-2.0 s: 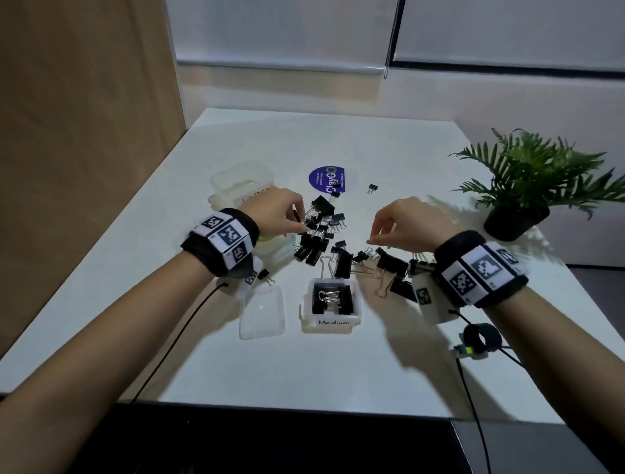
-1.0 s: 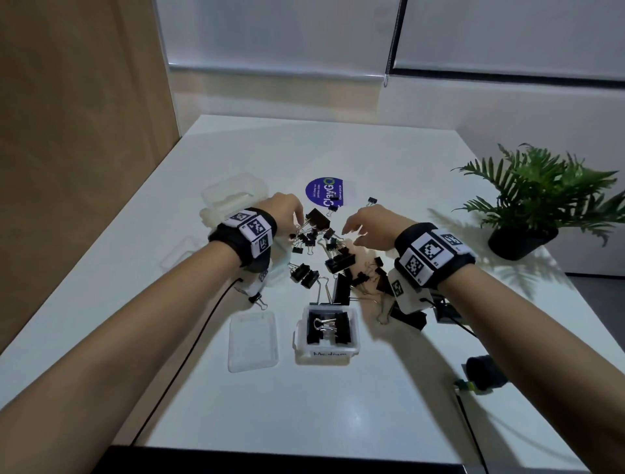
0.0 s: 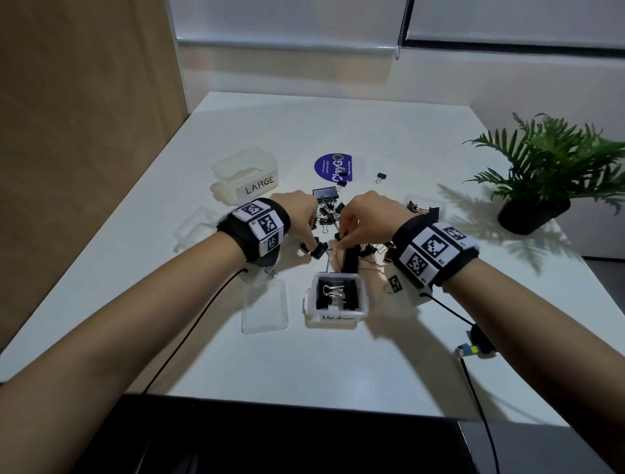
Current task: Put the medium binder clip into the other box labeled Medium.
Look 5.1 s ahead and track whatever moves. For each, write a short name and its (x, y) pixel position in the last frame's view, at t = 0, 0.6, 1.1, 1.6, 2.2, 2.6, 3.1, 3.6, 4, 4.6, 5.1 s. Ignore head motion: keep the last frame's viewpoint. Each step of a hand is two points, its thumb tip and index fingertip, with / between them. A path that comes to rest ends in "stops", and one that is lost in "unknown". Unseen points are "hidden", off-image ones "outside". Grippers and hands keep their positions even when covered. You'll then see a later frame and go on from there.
clear box labeled Medium: (337, 298) (337, 298) (337, 298) (337, 298) (337, 298) (337, 298) (337, 298) (337, 302) (334, 304) (334, 305) (325, 304)
medium black binder clip: (305, 248) (295, 242) (281, 254) (278, 255) (293, 254) (314, 277) (322, 305) hidden hidden hidden hidden
medium black binder clip: (319, 250) (312, 249) (312, 256) (313, 260) (341, 237) (367, 257) (377, 254) (378, 255) (354, 285) (341, 301) (331, 306)
left hand: (318, 247)/(307, 234) (296, 232)/(300, 224) (282, 243)/(288, 227) (278, 247)/(285, 228) (296, 241)/(306, 217) (318, 264)/(334, 241) (333, 292)/(355, 278) (324, 303)/(354, 286) (318, 310)/(341, 289) (312, 303)/(333, 284) (302, 297)/(327, 273)
right hand: (337, 244)/(345, 236) (311, 256)/(323, 238) (314, 259)/(323, 243) (319, 262)/(318, 251) (346, 248)/(330, 230) (371, 268)/(364, 248) (380, 265)/(374, 252) (383, 261)/(376, 255) (360, 294)/(353, 283) (349, 308)/(342, 301) (335, 315)/(325, 307)

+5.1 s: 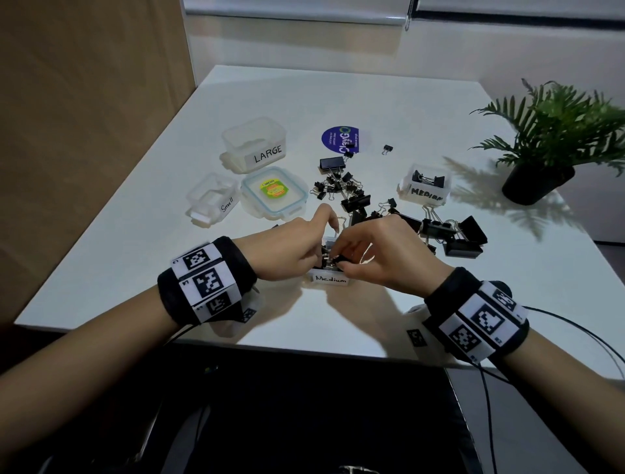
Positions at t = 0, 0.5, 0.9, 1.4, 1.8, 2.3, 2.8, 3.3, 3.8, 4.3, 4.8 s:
clear box labeled Medium: (332, 265) (333, 266) (334, 265) (337, 267) (337, 265) (337, 263) (336, 261) (339, 257) (341, 253) (382, 189) (394, 163)
left hand: (311, 251)/(335, 230) (309, 252)/(332, 238) (314, 267)/(333, 240) (324, 283)/(338, 244) (322, 274)/(342, 233) (323, 275)/(336, 240) (323, 271)/(332, 238) (330, 271)/(332, 226) (339, 272)/(342, 224) (383, 210)/(380, 162) (382, 170)/(385, 140)
right hand: (342, 267)/(333, 261) (343, 271)/(337, 267) (343, 271)/(338, 269) (349, 272)/(341, 257) (354, 269)/(348, 264) (353, 264)/(348, 255) (351, 263)/(351, 254) (345, 278)/(340, 231) (350, 269)/(347, 227) (389, 210)/(392, 163) (418, 187)/(426, 162)

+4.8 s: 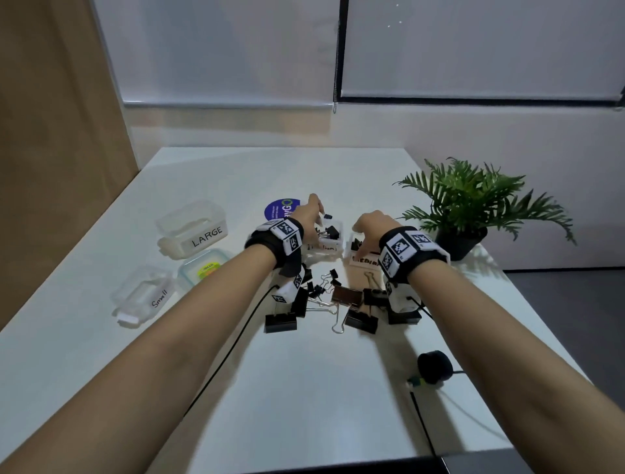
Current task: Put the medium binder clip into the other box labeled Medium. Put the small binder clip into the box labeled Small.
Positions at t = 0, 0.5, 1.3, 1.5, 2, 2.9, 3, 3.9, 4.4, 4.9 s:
clear box labeled Small: (144, 295) (144, 295) hidden hidden hidden (210, 280) (245, 303) (291, 366) stops
left hand: (319, 244)/(319, 215) (339, 247)/(325, 213) (179, 246)/(184, 233) (187, 251)/(184, 243) (190, 253)/(181, 247) (213, 297)/(198, 260) (245, 330)/(244, 295) (283, 304)/(262, 289) (226, 334)/(227, 302) (213, 305)/(215, 300)
right hand: (355, 256)/(360, 231) (377, 253)/(369, 224) (351, 292)/(339, 277) (346, 306)/(332, 294) (347, 306)/(333, 301) (345, 305)/(333, 299) (345, 306)/(333, 301) (340, 303)/(327, 290) (319, 299)/(323, 279) (317, 296)/(309, 285)

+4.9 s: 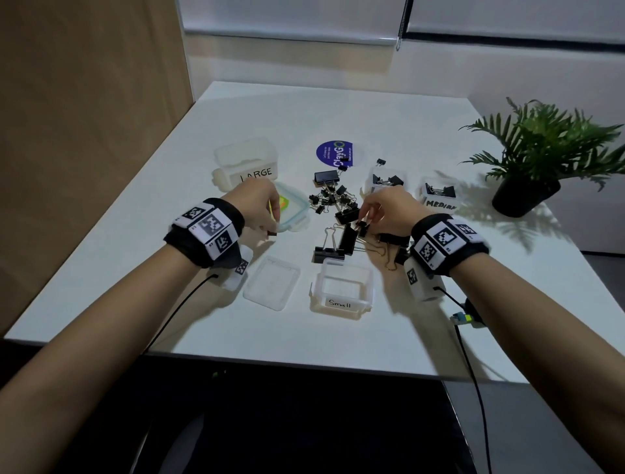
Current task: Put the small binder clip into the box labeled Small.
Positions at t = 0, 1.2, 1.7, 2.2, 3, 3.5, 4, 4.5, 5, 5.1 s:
small black binder clip: (271, 234) (281, 221) (279, 216) (278, 215) (279, 214) hidden hidden hidden hidden hidden
small black binder clip: hidden hidden hidden hidden hidden (345, 201) (339, 205) (365, 237) (358, 288) (358, 288)
small black binder clip: hidden hidden hidden hidden hidden (321, 207) (316, 205) (333, 246) (336, 288) (336, 288)
left hand: (272, 227)/(275, 223) (275, 232)/(284, 219) (273, 216)/(274, 195) (289, 208)/(280, 186) (275, 204)/(270, 198) (309, 218)/(315, 196) (311, 212)/(317, 204) (325, 248)/(337, 239) (335, 253)/(348, 253) (335, 230)/(345, 229)
right hand: (370, 232)/(363, 221) (386, 227)/(374, 224) (386, 231)/(376, 228) (363, 207)/(343, 213) (344, 203)/(342, 205) (351, 202)/(343, 198) (346, 205)/(342, 203) (369, 239)/(364, 235) (384, 219)/(379, 221) (385, 224)/(375, 221)

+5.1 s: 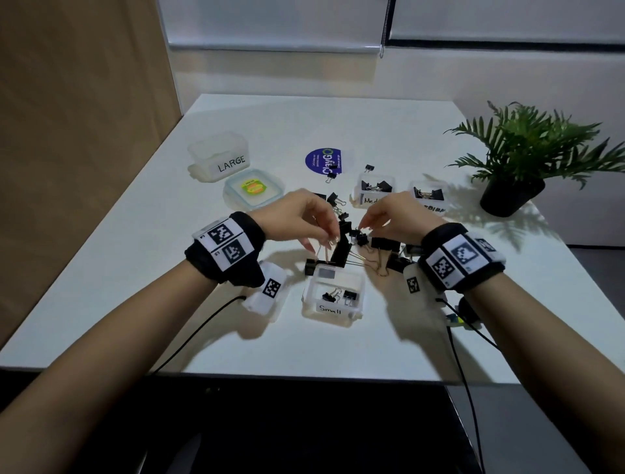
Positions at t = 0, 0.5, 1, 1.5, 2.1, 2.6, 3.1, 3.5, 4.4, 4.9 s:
small black binder clip: hidden (320, 225) (312, 220) (317, 221) (341, 300) hidden hidden hidden hidden hidden
left hand: (325, 240)/(334, 238) (312, 233)/(321, 219) (309, 227)/(315, 221) (309, 221)/(314, 219) (337, 276)/(338, 267) (326, 276)/(311, 276) (354, 235)/(350, 234) (355, 252)/(358, 242) (333, 277)/(342, 268) (314, 252)/(315, 244)
right hand: (374, 231)/(364, 227) (361, 245)/(356, 237) (374, 233)/(366, 227) (355, 250)/(354, 241) (372, 241)/(373, 234) (360, 273)/(351, 268) (387, 249)/(371, 242) (399, 248)/(384, 234) (370, 252)/(360, 248) (369, 248)/(363, 240)

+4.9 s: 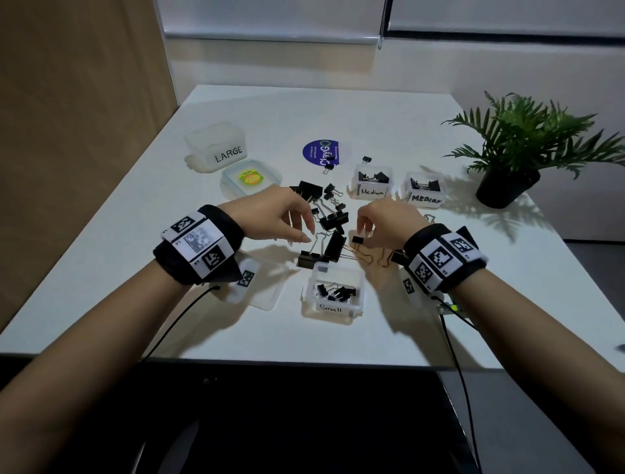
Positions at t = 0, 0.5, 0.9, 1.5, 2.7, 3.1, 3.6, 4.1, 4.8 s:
small black binder clip: (357, 239) (362, 239) (345, 261) hidden hidden hidden hidden hidden hidden
left hand: (311, 240)/(312, 233) (301, 228)/(301, 223) (284, 215)/(287, 213) (295, 190)/(295, 185) (290, 190)/(292, 191) (280, 205)/(286, 199) (284, 202)/(285, 202) (321, 223)/(325, 220) (301, 199)/(296, 200)
right hand: (366, 238)/(360, 230) (360, 246)/(359, 239) (349, 271)/(341, 258) (349, 185)/(337, 186) (337, 191)/(334, 193) (337, 193)/(328, 194) (338, 205)/(339, 201) (353, 207)/(353, 205) (351, 243)/(351, 242)

